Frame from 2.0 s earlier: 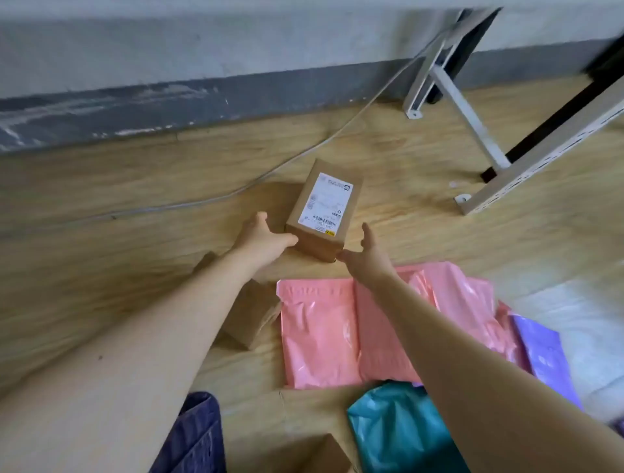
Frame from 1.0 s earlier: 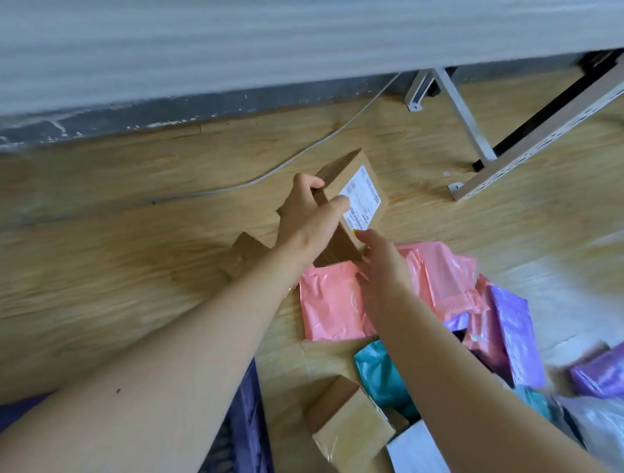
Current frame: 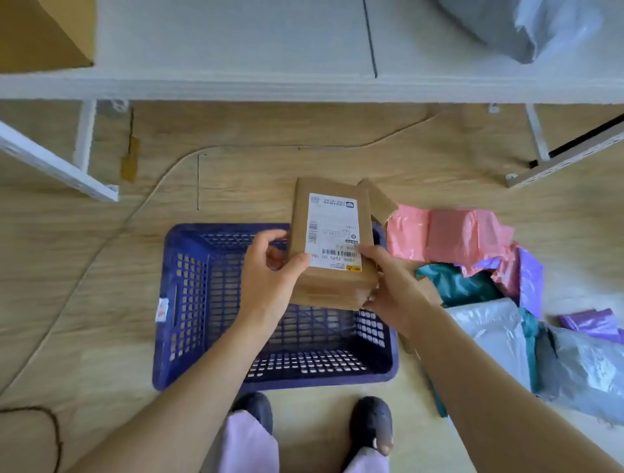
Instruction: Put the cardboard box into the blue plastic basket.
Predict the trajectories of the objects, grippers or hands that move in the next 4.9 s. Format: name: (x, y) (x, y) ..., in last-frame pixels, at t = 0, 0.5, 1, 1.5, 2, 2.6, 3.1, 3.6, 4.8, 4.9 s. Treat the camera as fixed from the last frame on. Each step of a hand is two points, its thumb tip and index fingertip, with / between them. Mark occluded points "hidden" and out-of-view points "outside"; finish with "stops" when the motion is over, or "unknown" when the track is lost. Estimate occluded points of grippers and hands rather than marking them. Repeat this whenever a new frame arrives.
cardboard box with yellow-marked label: (331, 241) (292, 298) (290, 297) (293, 301) (280, 330) (278, 296) (252, 281) (235, 275) (218, 269) (218, 269)
left hand: (313, 253)/(296, 233) (254, 293)/(261, 305) (271, 275)/(273, 276) (275, 282)/(270, 272) (252, 330)/(237, 307) (254, 298)/(243, 293) (232, 288)/(222, 275) (214, 290)/(200, 268) (317, 229)/(320, 217) (343, 221)/(343, 209)
right hand: (355, 251)/(345, 255) (307, 306)/(310, 298) (305, 305)/(307, 290) (321, 303)/(320, 297) (338, 334)/(329, 341) (305, 296)/(317, 276) (274, 278)/(278, 268) (256, 277)/(253, 267) (370, 222)/(358, 219) (387, 224)/(376, 217)

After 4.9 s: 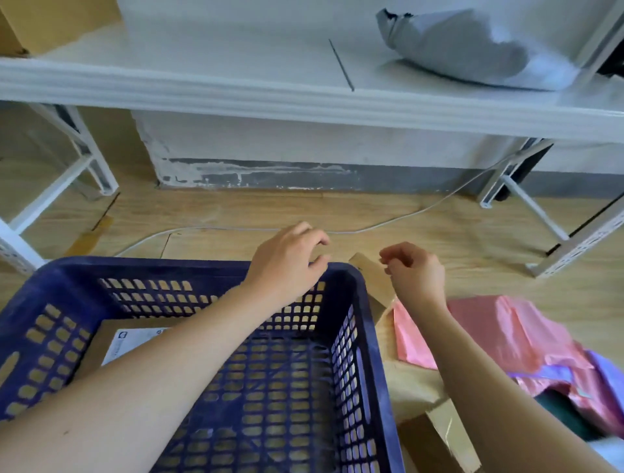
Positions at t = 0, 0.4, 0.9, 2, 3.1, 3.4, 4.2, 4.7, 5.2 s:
cardboard box with blue-marked label: (372, 283) (372, 283) (378, 280) (383, 265) (246, 291) (211, 282) (156, 313) (154, 308) (153, 308)
left hand: (330, 247)/(329, 234) (388, 244)/(384, 232) (382, 252)/(379, 244) (333, 256)/(297, 238) (156, 367)/(181, 259) (138, 342)/(136, 270) (101, 338)/(79, 307) (107, 318)/(79, 291) (123, 325)/(113, 291)
right hand: (396, 264)/(379, 255) (399, 288)/(401, 266) (374, 307)/(388, 277) (413, 328)/(418, 244) (294, 267)/(296, 280) (245, 289)/(233, 271) (169, 326)/(164, 313) (160, 330)/(154, 311) (197, 346)/(209, 339)

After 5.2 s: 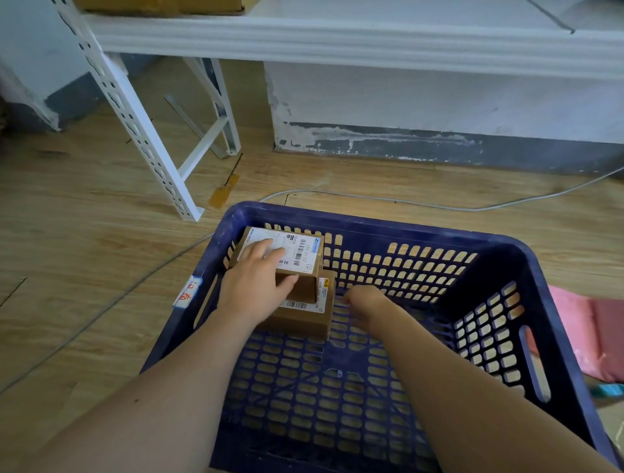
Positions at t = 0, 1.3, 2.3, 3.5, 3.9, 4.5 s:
left hand: (296, 266)/(283, 236) (461, 326)/(473, 293) outside outside outside outside
right hand: (346, 296)/(348, 293) (570, 337)/(537, 316) outside outside outside outside

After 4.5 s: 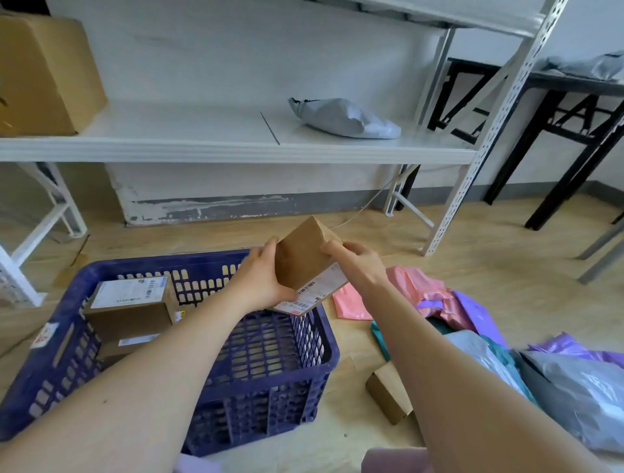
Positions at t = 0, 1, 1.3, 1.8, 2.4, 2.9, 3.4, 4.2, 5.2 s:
taped cardboard box with red-marked label: (307, 265) (177, 329) (158, 355) (145, 384) (142, 389) (140, 392) (159, 385) stops
small cardboard box with white and orange label: (391, 392) (391, 392) (391, 392) (391, 392) (391, 392) (391, 392) (391, 392) (391, 392) (394, 371)
left hand: (300, 298)/(283, 235) (154, 305)/(143, 302) (139, 339)/(125, 338) (117, 369)/(104, 367) (112, 388)/(101, 369) (125, 363)/(127, 353) (181, 318)/(188, 319) (348, 276)/(355, 273) (374, 336)/(368, 324)
right hand: (321, 243)/(325, 249) (198, 302)/(215, 315) (181, 332)/(192, 347) (164, 364)/(173, 375) (160, 368)/(161, 370) (162, 360)/(164, 363) (225, 321)/(222, 326) (394, 301)/(382, 295) (393, 410)/(362, 380)

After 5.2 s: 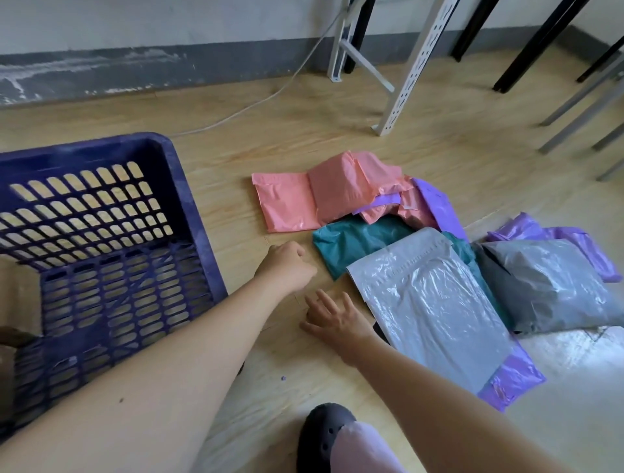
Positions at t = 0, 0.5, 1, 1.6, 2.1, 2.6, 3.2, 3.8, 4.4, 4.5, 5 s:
small cardboard box with white and orange label: (341, 300) (339, 297) (327, 286) (324, 218) (205, 207) (78, 200) (32, 242) outside outside outside outside
left hand: (310, 268)/(303, 248) (306, 263)/(297, 245) (295, 255)/(293, 252) (275, 208)/(266, 218) (153, 190)/(145, 190) outside outside/(23, 205) outside outside outside outside
right hand: (340, 348)/(300, 317) (342, 348)/(299, 311) (340, 309)/(318, 266) (352, 223)/(366, 156) (284, 276)/(296, 137) (102, 179)/(202, 127) (2, 180)/(40, 94) outside/(96, 73) outside/(73, 226) outside/(62, 240) outside

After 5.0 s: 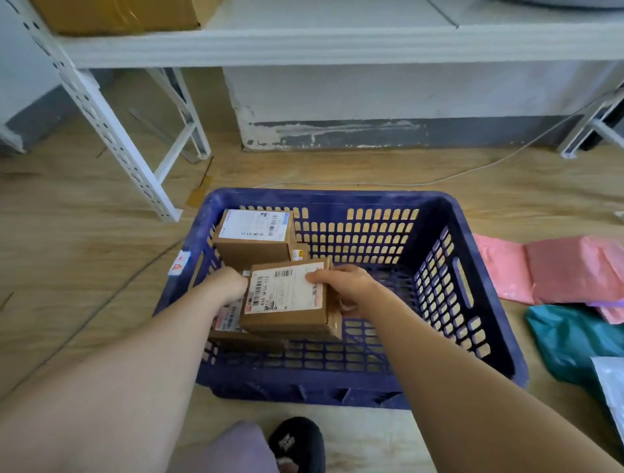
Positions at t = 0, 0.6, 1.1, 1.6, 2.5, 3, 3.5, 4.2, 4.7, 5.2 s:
small cardboard box with white and orange label: (291, 298) (280, 322) (286, 294) (251, 291) (251, 295) (251, 295) (250, 294) (248, 294) stops
left hand: (248, 280)/(244, 290) (236, 302)/(233, 319) (236, 276)/(234, 291) (235, 274)/(222, 265) (240, 327)/(249, 254) (237, 325)/(244, 255) (224, 319)/(240, 253) (226, 319)/(243, 253) (232, 312)/(247, 249) (255, 272)/(260, 241)
right hand: (309, 278)/(327, 272) (292, 290)/(309, 300) (310, 276)/(318, 288) (277, 291)/(278, 289) (277, 284)/(285, 315) (285, 288)/(268, 312) (277, 291)/(268, 319) (283, 287)/(286, 313) (297, 273)/(303, 288) (306, 265)/(304, 274)

